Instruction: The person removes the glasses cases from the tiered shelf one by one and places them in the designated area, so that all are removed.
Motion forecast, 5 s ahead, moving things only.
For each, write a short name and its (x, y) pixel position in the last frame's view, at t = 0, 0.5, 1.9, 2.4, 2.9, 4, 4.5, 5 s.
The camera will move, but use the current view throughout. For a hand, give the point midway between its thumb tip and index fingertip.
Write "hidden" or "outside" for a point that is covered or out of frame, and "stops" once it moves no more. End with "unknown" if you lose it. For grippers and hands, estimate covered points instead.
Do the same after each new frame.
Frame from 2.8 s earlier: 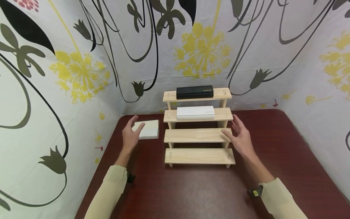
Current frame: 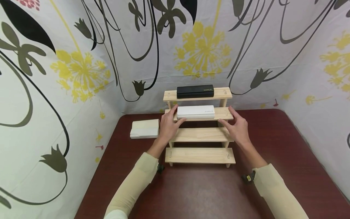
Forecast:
white glasses case: (196, 112) (196, 112) (195, 112) (194, 113) (193, 114) (189, 116) (186, 119) (184, 121)
left hand: (185, 111) (185, 111) (183, 112) (183, 113) (182, 114) (177, 117) (173, 119) (171, 122)

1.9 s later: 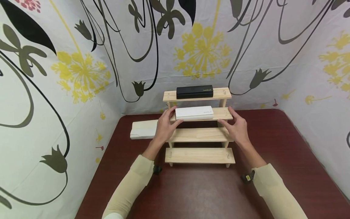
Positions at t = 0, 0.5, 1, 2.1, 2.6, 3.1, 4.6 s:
white glasses case: (194, 113) (194, 113) (193, 114) (188, 116) (186, 119) (183, 121) (174, 134)
left hand: (183, 113) (183, 113) (182, 114) (177, 118) (173, 119) (171, 122) (162, 135)

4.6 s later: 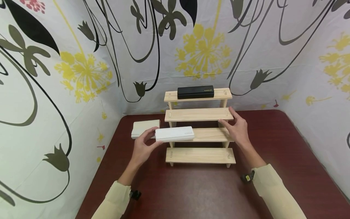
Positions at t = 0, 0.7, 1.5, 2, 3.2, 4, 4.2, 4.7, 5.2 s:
white glasses case: (175, 134) (167, 137) (156, 138) (151, 139) (145, 145) stops
left hand: (163, 135) (155, 138) (145, 140) (139, 142) (135, 147) (136, 145) stops

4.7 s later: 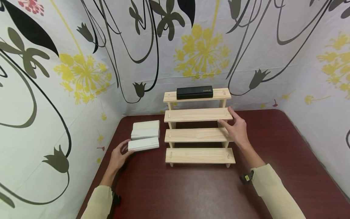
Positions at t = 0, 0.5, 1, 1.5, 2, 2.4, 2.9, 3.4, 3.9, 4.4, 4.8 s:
left hand: (134, 145) (135, 144) (135, 144) (136, 143) (136, 142) (136, 142) (136, 141) (136, 141) (134, 141) (133, 137) (134, 132)

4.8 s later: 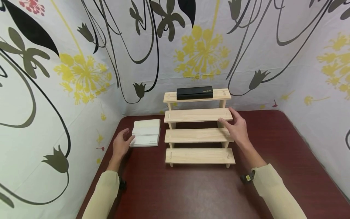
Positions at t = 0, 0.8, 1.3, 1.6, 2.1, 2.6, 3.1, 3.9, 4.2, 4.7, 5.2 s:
left hand: (134, 132) (145, 123) (151, 115) (155, 110) (164, 103) (172, 98) (177, 94) (183, 92) stops
right hand: (228, 113) (228, 110) (229, 106) (228, 104) (227, 100) (228, 96) (227, 94) stops

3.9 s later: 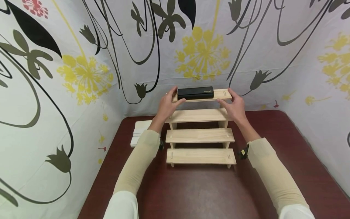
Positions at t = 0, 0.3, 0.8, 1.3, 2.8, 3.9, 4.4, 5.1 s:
black glasses case: (195, 93) (196, 93) (195, 93) (195, 94) (192, 100) (185, 112) (181, 118) (172, 125)
left hand: (184, 92) (184, 92) (184, 93) (184, 95) (182, 103) (172, 114) (169, 121) (160, 127)

